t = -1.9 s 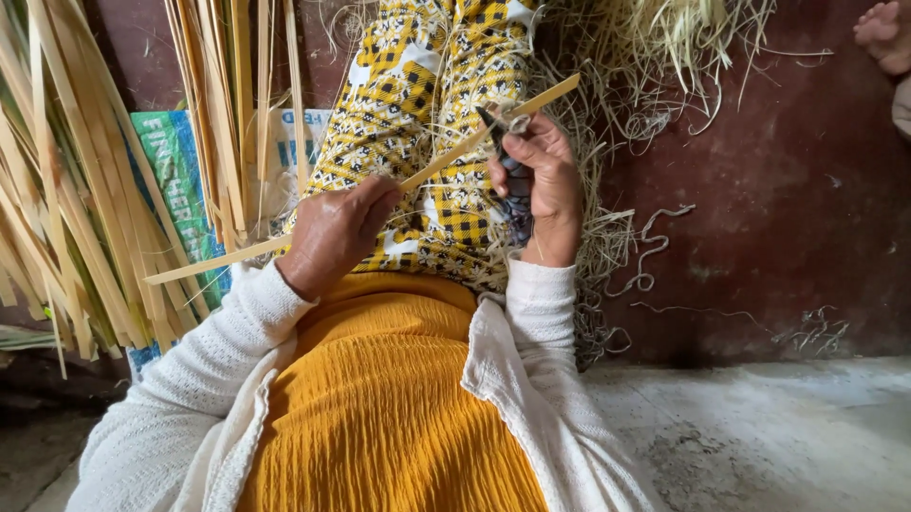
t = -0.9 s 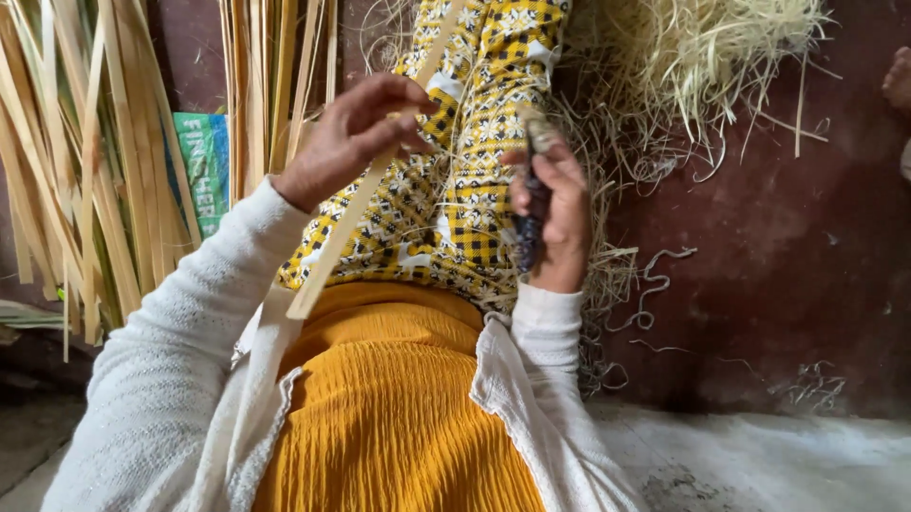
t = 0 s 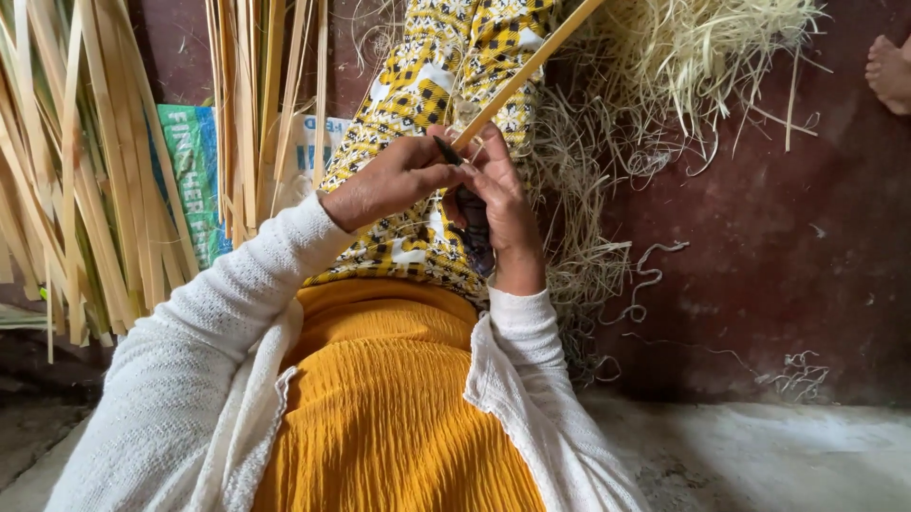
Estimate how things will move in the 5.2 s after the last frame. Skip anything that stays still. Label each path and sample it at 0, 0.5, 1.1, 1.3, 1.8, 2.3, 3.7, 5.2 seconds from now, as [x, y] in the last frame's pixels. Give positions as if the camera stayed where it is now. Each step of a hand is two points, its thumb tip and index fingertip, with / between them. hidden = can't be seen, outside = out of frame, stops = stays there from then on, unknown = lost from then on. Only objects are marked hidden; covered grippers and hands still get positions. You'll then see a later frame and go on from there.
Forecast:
thin bamboo strip: [477, 125] [498, 124] [498, 125] [540, 113] [512, 125] [507, 126] [515, 153] [513, 130]
knife with dark wrapped handle: [470, 206] [474, 215] [473, 210] [477, 217] [470, 219] [472, 219] [551, 194] [474, 227]
left hand: [473, 180]/[481, 179] [468, 170]/[450, 182] [459, 173]/[435, 193] [464, 171]/[446, 188] [467, 179]/[443, 196] [459, 184]/[427, 199] [435, 216]/[403, 248] [460, 183]/[446, 195]
right hand: [466, 163]/[461, 123] [463, 172]/[473, 136] [467, 170]/[465, 155] [464, 174]/[460, 152] [461, 178]/[466, 146] [461, 180]/[460, 153] [557, 145]/[559, 134] [466, 186]/[464, 140]

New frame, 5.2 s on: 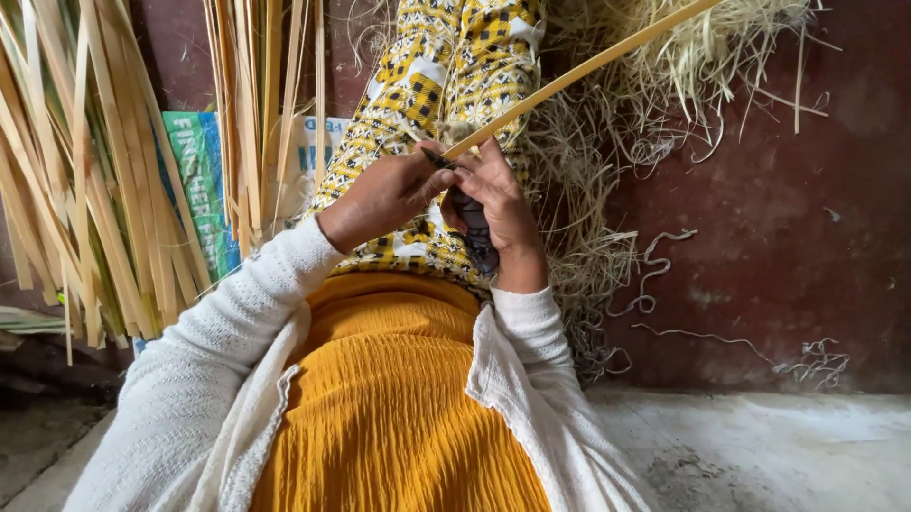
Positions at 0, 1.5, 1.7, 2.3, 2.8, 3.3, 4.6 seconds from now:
thin bamboo strip: [505, 117] [458, 169] [434, 174] [482, 82] [514, 106] [501, 137] [544, 120]
knife with dark wrapped handle: [471, 216] [563, 174] [600, 145] [522, 160] [534, 169] [566, 168] [526, 236]
left hand: [455, 173]/[443, 186] [397, 212]/[368, 238] [380, 212]/[345, 236] [433, 142]/[422, 170] [443, 168]/[428, 202] [424, 208]/[406, 243] [452, 178]/[468, 162]
right hand: [461, 175]/[457, 129] [570, 128]/[573, 118] [610, 103]/[614, 97] [513, 116]/[512, 82] [525, 118]/[525, 103] [567, 114]/[570, 101] [528, 193]/[538, 155]

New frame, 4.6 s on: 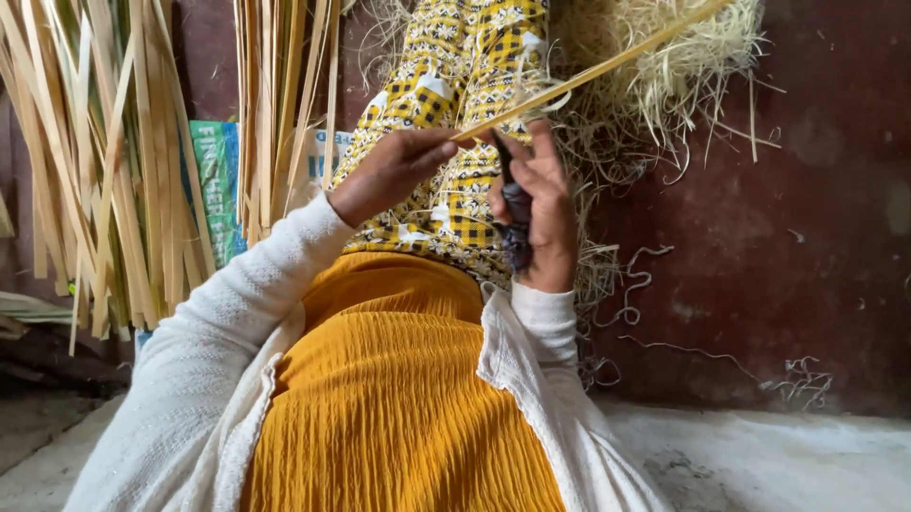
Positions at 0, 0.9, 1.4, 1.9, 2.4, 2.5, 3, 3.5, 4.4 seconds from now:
thin bamboo strip: [527, 105] [516, 129] [535, 131] [530, 138] [475, 163] [463, 170] [385, 187] [472, 116] [515, 127]
knife with dark wrapped handle: [514, 202] [490, 213] [494, 215] [514, 203] [542, 193] [555, 187] [622, 170] [491, 197] [486, 205]
left hand: [450, 153]/[463, 144] [473, 169]/[472, 156] [478, 171]/[452, 188] [457, 186]/[422, 210] [399, 209]/[361, 230] [387, 214]/[347, 236] [316, 210]/[285, 241] [446, 170]/[453, 155] [471, 164]/[453, 173]
right hand: [515, 162]/[522, 132] [484, 169]/[492, 130] [490, 175]/[488, 155] [511, 165]/[512, 148] [543, 150]/[545, 132] [557, 149]/[561, 130] [654, 122]/[654, 103] [485, 159]/[491, 123] [472, 171]/[470, 147]

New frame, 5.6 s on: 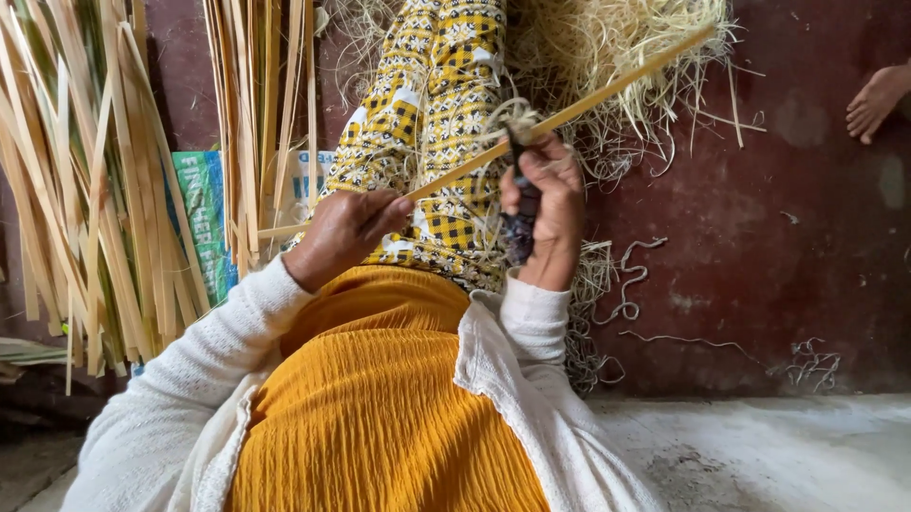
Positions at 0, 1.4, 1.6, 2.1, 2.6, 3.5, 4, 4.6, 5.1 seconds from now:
thin bamboo strip: [491, 154] [451, 120] [468, 134] [497, 138] [497, 142] [476, 169] [466, 167] [449, 189] [391, 224]
knife with dark wrapped handle: [524, 199] [505, 202] [473, 211] [475, 213] [483, 217] [527, 203] [489, 216] [503, 213] [555, 197]
left hand: [412, 201]/[401, 226] [393, 163]/[396, 161] [455, 172]/[451, 162] [447, 171]/[439, 172] [455, 174]/[426, 196] [398, 202]/[373, 219] [447, 175]/[448, 177] [428, 200]/[437, 194] [381, 231]/[389, 228]
right hand: [522, 156]/[521, 144] [500, 159]/[496, 139] [465, 174]/[466, 140] [460, 173]/[463, 152] [469, 177]/[465, 163] [525, 170]/[528, 157] [481, 183]/[483, 166] [495, 180]/[501, 163] [559, 165]/[560, 152]

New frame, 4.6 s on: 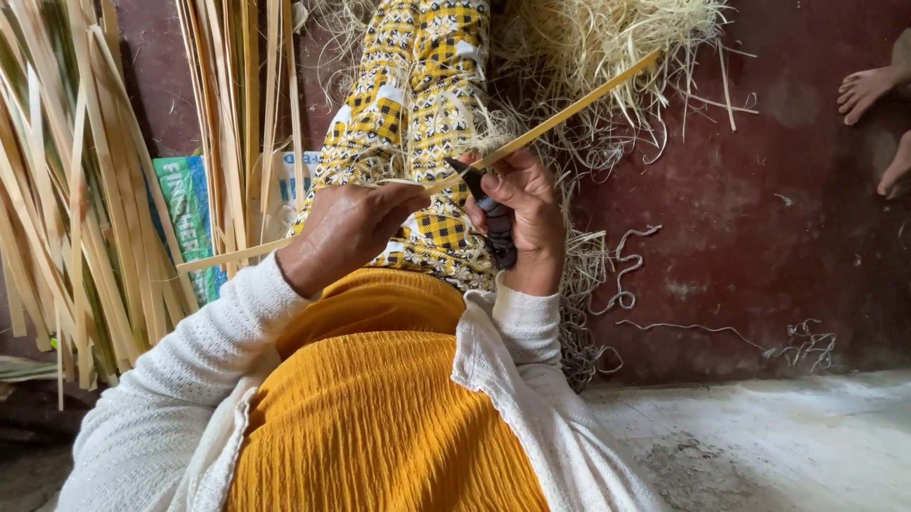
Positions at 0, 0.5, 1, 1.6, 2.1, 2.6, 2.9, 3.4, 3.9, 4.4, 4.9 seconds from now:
thin bamboo strip: [434, 188] [377, 226] [387, 186] [439, 156] [466, 152] [448, 165] [423, 181] [397, 210] [365, 234] [330, 228] [390, 200]
knife with dark wrapped handle: [491, 210] [544, 192] [538, 207] [457, 214] [482, 201] [498, 197] [469, 214] [512, 199] [529, 188] [597, 174] [472, 217]
left hand: [413, 201]/[422, 194] [367, 234]/[376, 230] [375, 203]/[386, 205] [401, 184]/[408, 189] [395, 199]/[399, 203] [376, 223]/[380, 216] [409, 186]/[420, 181] [387, 215]/[398, 211] [359, 237]/[374, 227] [331, 233]/[345, 221] [379, 208]/[388, 199]
right hand: [482, 177]/[486, 160] [547, 159]/[548, 145] [538, 156]/[530, 116] [439, 175]/[434, 155] [468, 170]/[471, 151] [488, 158]/[489, 144] [453, 179]/[453, 162] [503, 162]/[507, 144] [524, 147]/[527, 133] [622, 119]/[631, 104] [457, 181]/[447, 154]

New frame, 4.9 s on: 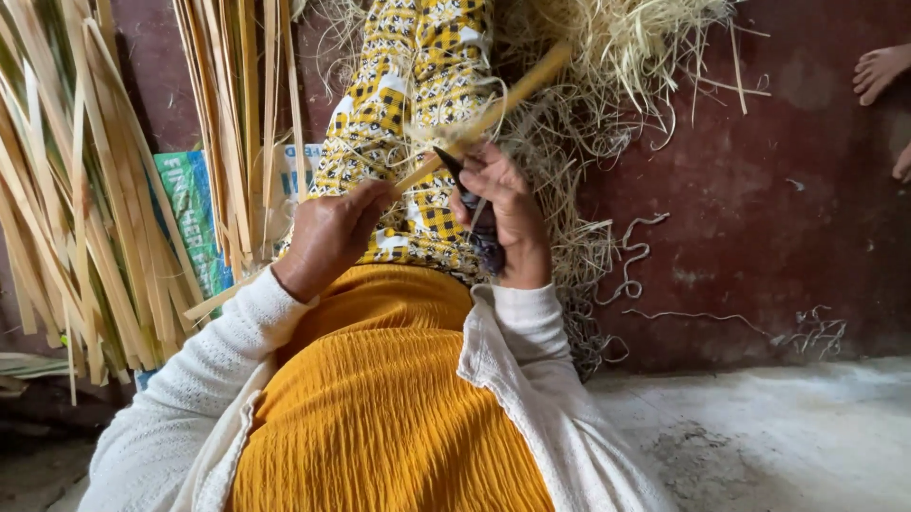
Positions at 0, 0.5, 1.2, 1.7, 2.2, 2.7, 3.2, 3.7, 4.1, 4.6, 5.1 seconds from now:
thin bamboo strip: [391, 192] [387, 206] [341, 230] [444, 169] [453, 170] [452, 191] [430, 212] [453, 152] [521, 110] [473, 106] [101, 201]
knife with dark wrapped handle: [475, 209] [497, 193] [615, 165] [478, 219] [494, 211] [527, 186] [569, 163] [484, 200] [583, 143] [504, 154] [452, 170]
left hand: [380, 200]/[390, 191] [373, 217]/[383, 205] [352, 233]/[361, 220] [390, 192]/[421, 218] [400, 209]/[416, 250] [407, 222]/[417, 263] [395, 229]/[409, 262] [422, 183]/[423, 186] [343, 198]/[353, 197] [353, 199]/[364, 186] [132, 215]/[138, 212]
right hand: [460, 172]/[450, 144] [482, 159]/[486, 135] [636, 112]/[641, 106] [458, 184]/[447, 158] [476, 178]/[478, 152] [523, 149]/[525, 130] [570, 113]/[573, 92] [473, 164]/[469, 151] [592, 99]/[604, 88] [505, 106]/[500, 111] [438, 134]/[438, 130]

